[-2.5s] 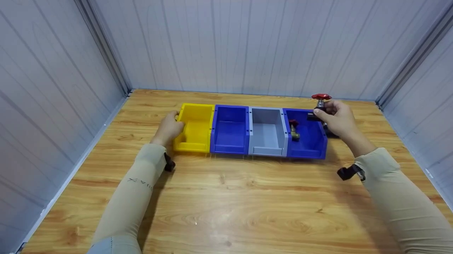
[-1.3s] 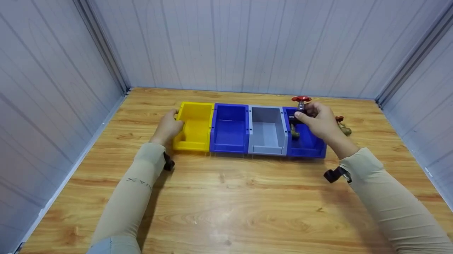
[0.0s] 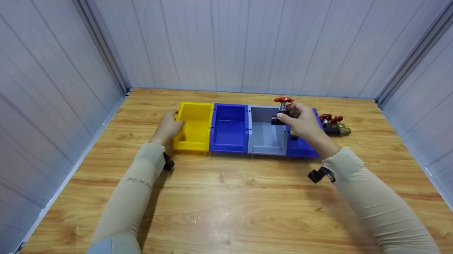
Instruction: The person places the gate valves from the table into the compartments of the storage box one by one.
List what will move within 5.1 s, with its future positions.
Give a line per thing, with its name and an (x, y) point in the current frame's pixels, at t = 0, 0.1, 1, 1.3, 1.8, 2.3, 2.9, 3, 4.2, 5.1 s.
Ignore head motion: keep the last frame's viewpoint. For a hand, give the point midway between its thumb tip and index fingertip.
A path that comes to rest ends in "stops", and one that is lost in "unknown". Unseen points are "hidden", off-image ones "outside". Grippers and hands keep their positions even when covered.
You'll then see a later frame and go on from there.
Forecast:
black gate valve with red handwheel: (283, 112) (282, 112) (272, 113) (271, 113) (267, 115) (265, 116) (264, 117) (264, 117) (263, 121) (261, 123)
right hand: (278, 111) (277, 112) (268, 113) (266, 113) (263, 113) (260, 115) (260, 117) (261, 117) (261, 120) (260, 124)

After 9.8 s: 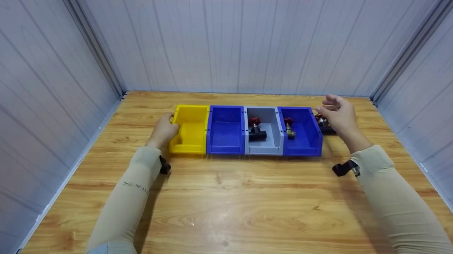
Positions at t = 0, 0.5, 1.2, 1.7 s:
right hand: (318, 100) (324, 100) (330, 101) (335, 102)

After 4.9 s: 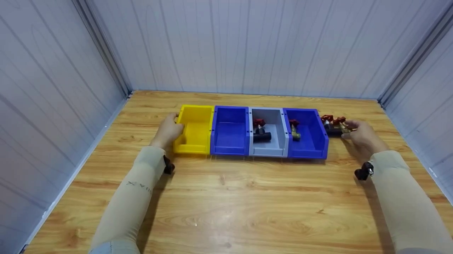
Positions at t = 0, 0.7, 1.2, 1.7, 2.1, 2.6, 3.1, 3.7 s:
brass gate valve with red handwheel: (343, 126) (347, 129) (347, 130) (349, 131) (352, 128) (353, 124) (353, 120) (352, 115)
right hand: (342, 128) (345, 130) (344, 133) (344, 134) (347, 131) (347, 127) (348, 122) (344, 116)

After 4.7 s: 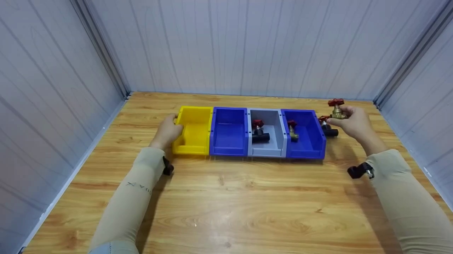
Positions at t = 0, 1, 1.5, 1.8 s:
brass gate valve with red handwheel: hidden (321, 108) (314, 108) (311, 108)

